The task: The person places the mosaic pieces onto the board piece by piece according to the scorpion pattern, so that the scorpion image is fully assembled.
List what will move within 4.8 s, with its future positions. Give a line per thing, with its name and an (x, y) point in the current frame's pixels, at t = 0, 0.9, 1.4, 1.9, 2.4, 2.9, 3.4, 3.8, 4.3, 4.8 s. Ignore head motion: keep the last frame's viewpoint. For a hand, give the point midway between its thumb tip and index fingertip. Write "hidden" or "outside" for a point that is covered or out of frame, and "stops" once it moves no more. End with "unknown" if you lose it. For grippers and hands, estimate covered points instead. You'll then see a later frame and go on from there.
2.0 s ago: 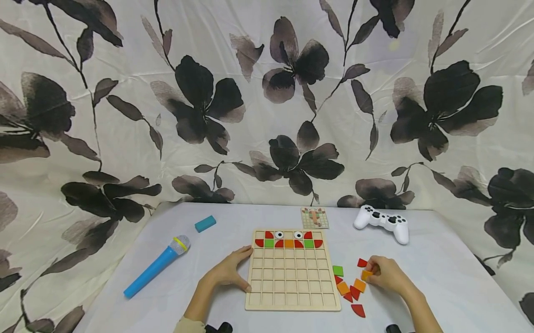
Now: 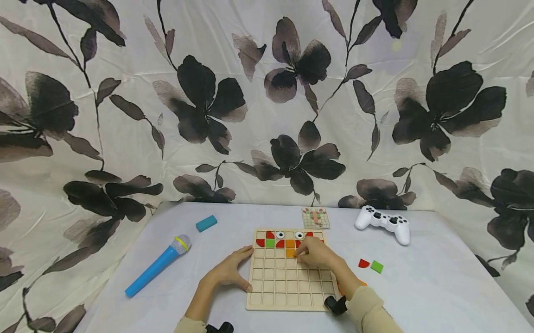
green square tile: (377, 266) (377, 266) (374, 265) (358, 251) (311, 242) (298, 243) (298, 249) stops
right hand: (290, 254) (369, 263) (364, 265) (347, 249) (305, 237) (291, 239) (290, 247) (290, 250) (316, 256) (328, 270)

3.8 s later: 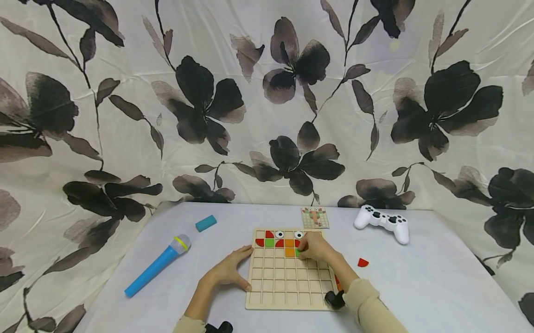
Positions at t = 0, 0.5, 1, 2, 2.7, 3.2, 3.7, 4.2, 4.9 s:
green square tile: (337, 270) (337, 270) (339, 270) (309, 246) (277, 251) stops
right hand: (291, 253) (318, 258) (330, 272) (299, 243) (270, 248) (271, 248) (272, 248) (276, 253) (350, 254)

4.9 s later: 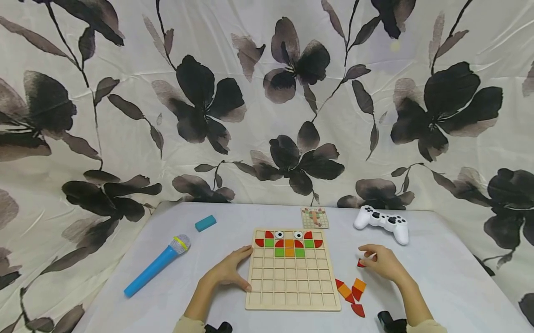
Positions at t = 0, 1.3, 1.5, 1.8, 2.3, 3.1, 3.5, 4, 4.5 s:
red quarter-circle tile: (360, 264) (362, 258) (356, 256) (328, 243) (296, 253) (301, 254) (299, 260) stops
right hand: (350, 255) (349, 259) (344, 254) (319, 241) (290, 249) (293, 250) (290, 257) stops

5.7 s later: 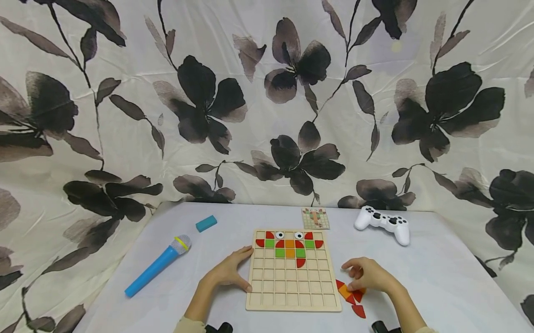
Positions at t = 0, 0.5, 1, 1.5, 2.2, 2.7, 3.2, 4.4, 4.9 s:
orange square tile: (345, 291) (346, 290) (352, 275) (358, 272) (358, 264) stops
orange square tile: (364, 286) (364, 286) (364, 286) (364, 286) (364, 286) (365, 285) hidden (350, 274) (350, 274)
red triangle tile: (358, 295) (358, 295) (358, 295) (358, 295) (358, 295) (358, 295) (356, 295) (362, 263) (362, 261)
red quarter-circle tile: (359, 311) (359, 311) (359, 311) (359, 311) (359, 311) (359, 311) (359, 311) (360, 268) (360, 268)
right hand: (335, 275) (328, 282) (335, 277) (340, 269) (345, 268) (354, 281) (340, 295) (354, 265) (352, 259)

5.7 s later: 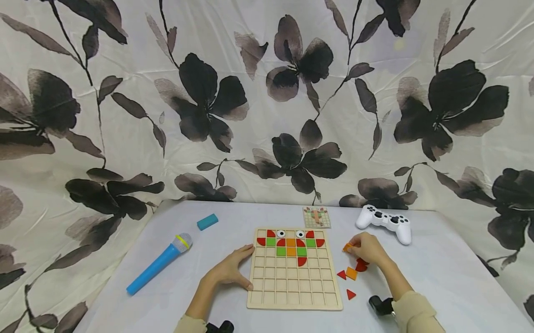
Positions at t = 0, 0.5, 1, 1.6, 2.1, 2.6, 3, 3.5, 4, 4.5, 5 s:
orange square tile: (348, 248) (297, 253) (293, 260) stops
orange square tile: (351, 273) (351, 273) (351, 273) (351, 273) (351, 273) (351, 273) (351, 273) (351, 273) (351, 274) (327, 256) (293, 264)
right hand: (339, 247) (290, 250) (283, 256) (280, 257) (281, 261) (292, 256) (335, 256) (349, 273) (343, 275) (317, 254) (284, 260)

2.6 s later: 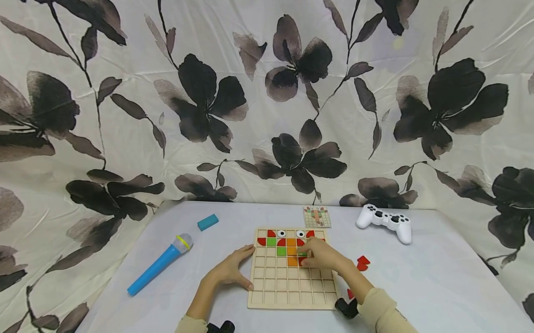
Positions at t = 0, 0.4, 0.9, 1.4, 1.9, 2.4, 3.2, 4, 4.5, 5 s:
orange square tile: (352, 272) (352, 272) (352, 272) (351, 274) (328, 256) (294, 264) (294, 264) (292, 270) stops
right hand: (292, 256) (335, 256) (349, 272) (343, 275) (317, 254) (284, 260) (284, 261) (281, 269) (285, 270) (283, 274)

